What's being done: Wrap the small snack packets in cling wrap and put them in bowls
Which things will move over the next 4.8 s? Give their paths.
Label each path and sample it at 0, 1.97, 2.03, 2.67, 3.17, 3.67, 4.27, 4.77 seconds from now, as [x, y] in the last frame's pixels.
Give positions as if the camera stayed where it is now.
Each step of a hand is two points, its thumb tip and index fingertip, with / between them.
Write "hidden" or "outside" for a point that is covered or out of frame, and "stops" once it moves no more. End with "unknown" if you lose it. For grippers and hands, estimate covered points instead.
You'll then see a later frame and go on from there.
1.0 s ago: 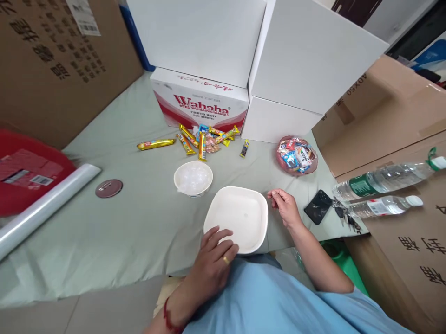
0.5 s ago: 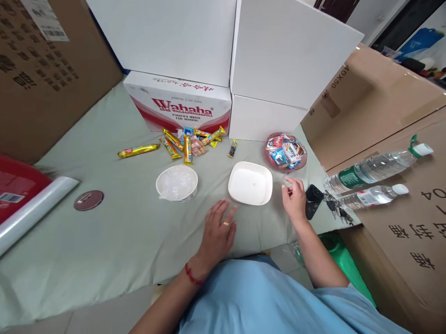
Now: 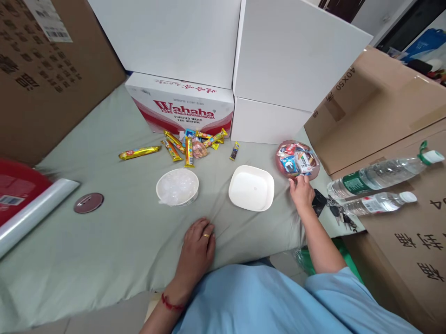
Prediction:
white square bowl: [252, 188] [252, 188] [252, 188] [270, 151] [246, 160] stops
pink bowl of snack packets: [298, 160] [303, 132] stops
paper cup with teal pattern: [178, 187] [178, 187] [178, 187] [178, 187] [178, 187] [178, 187] [180, 189] [230, 151]
piece of cling wrap: [173, 192] [173, 192] [173, 192] [173, 192] [173, 192] [203, 185] [165, 247] [184, 247]
wad of crumpled cling wrap: [182, 184] [182, 184] [182, 184] [182, 184] [182, 184] [182, 184] [182, 184] [224, 157]
left hand: [211, 234]/[215, 227] [211, 231]/[217, 224] [211, 230]/[217, 225] [212, 232]/[219, 227] [213, 232]/[220, 229] [205, 236]/[208, 228] [170, 246]/[173, 241] [181, 249]/[185, 244]
right hand: [291, 179]/[295, 180] [295, 156]/[290, 155] [288, 167]/[283, 168] [267, 163]/[269, 155] [187, 189]/[188, 167] [203, 185]/[205, 182] [200, 205]/[187, 199] [248, 155]/[250, 157]

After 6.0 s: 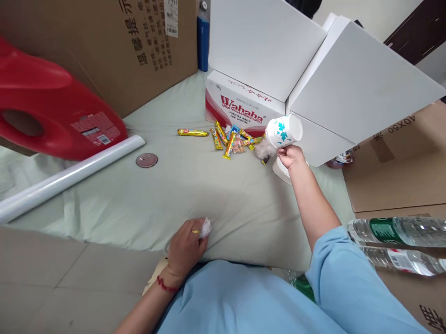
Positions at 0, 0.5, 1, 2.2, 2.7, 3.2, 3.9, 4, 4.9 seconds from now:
white square bowl: [281, 170] [281, 170] [281, 170] [281, 170] [281, 170] [281, 170] [298, 166] stops
paper cup with teal pattern: [284, 131] [289, 127] [314, 145] hidden [354, 152] stops
piece of cling wrap: [206, 227] [207, 224] [205, 227] [205, 225] [205, 226] [206, 227] [205, 211] [214, 210] [224, 213]
piece of cling wrap: hidden hidden [279, 149] [251, 163] stops
wad of crumpled cling wrap: [263, 148] [252, 139] [249, 142] stops
left hand: [203, 226]/[207, 221] [202, 227]/[207, 223] [203, 225]/[207, 223] [205, 222]/[207, 220] [204, 224]/[208, 220] [205, 226]/[209, 219] [204, 212]/[201, 210] [211, 206]/[209, 210] [211, 214]/[212, 220]
right hand: [280, 140]/[286, 138] [284, 142]/[291, 138] [299, 147]/[301, 144] unknown

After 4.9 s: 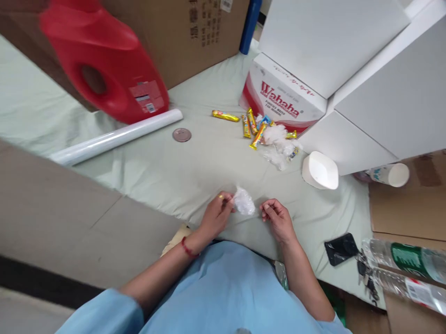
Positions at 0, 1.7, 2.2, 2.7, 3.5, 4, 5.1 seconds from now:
piece of cling wrap: [243, 200] hidden [242, 184] [248, 189] [249, 190] [256, 187] [249, 200]
right hand: [265, 203]/[263, 208] [357, 170]/[360, 170] [300, 196]/[300, 194] [255, 186]/[254, 189] [254, 197]/[255, 199] [278, 190]/[279, 193] [254, 200]/[254, 201]

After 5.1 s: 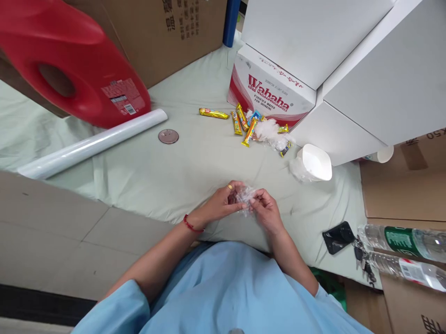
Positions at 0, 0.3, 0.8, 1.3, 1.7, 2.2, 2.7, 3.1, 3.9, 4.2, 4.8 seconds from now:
piece of cling wrap: [246, 199] [245, 199] [257, 184] [292, 145] [301, 154] stops
piece of cling wrap: [298, 169] [297, 170] [290, 190] [293, 203] [276, 201] [265, 192] [271, 195] [267, 199] [270, 194] [272, 188] [271, 201]
left hand: [247, 204]/[246, 191] [242, 199]/[244, 191] [251, 185]/[252, 178] [283, 150]/[278, 142] [260, 197]/[257, 192] [244, 189]/[235, 189] [232, 176]/[232, 172] [268, 199]/[261, 197] [270, 205]/[256, 204] [243, 190]/[231, 187] [254, 206]/[258, 186]
right hand: [251, 199]/[251, 199] [295, 178]/[298, 168] [287, 198]/[282, 196] [287, 211]/[284, 207] [272, 211]/[269, 213] [283, 204]/[280, 203] [284, 202]/[281, 202] [276, 208]/[273, 208] [273, 203]/[271, 202] [288, 195]/[286, 199] [281, 194]/[279, 199]

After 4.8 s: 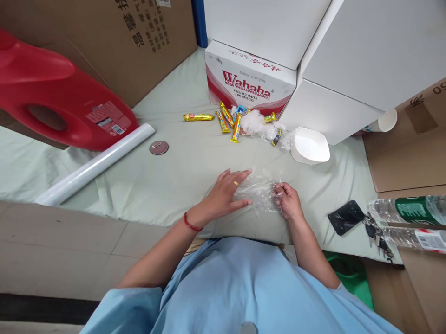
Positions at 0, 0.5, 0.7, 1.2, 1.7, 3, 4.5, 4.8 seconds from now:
piece of cling wrap: [260, 191] [255, 193] [258, 192] [257, 185] [253, 192] [244, 187] [330, 290] hidden
left hand: [247, 200]/[249, 179] [225, 185]/[231, 190] [230, 190]/[232, 184] [231, 194]/[236, 182] [220, 183]/[230, 170] [238, 192]/[237, 175] [205, 196]/[211, 189] [204, 196]/[211, 189]
right hand: [274, 183]/[275, 188] [286, 178]/[281, 182] [290, 180]/[288, 183] [259, 198]/[260, 192] [241, 227]/[228, 227] [269, 251]/[258, 246] [345, 297]/[352, 292] [299, 157]/[300, 156]

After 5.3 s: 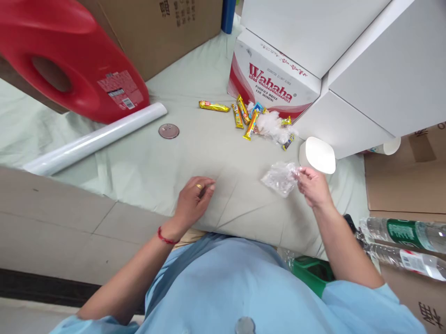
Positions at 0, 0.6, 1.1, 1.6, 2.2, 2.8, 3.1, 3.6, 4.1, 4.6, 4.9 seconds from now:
piece of cling wrap: [280, 178] [257, 192] [247, 186] [244, 190] [256, 192] [257, 191] [254, 190] [253, 192] [240, 192] [244, 196] [247, 193]
left hand: [214, 185]/[217, 185] [238, 186]/[237, 189] [219, 171]/[220, 185] [224, 177]/[217, 182] [204, 158]/[195, 158] [242, 188]/[233, 176] [234, 188]/[228, 181] [231, 178]/[226, 181] [202, 175]/[195, 173] [238, 179]/[238, 164] [235, 176]/[232, 158]
right hand: [293, 169]/[292, 172] [280, 189]/[276, 188] [291, 196]/[288, 194] [267, 188]/[262, 188] [282, 188]/[279, 192] [290, 189]/[283, 195] [289, 187]/[281, 193] [287, 185]/[283, 191] [276, 193]/[273, 196] [258, 178]/[260, 174] [274, 170]/[277, 173]

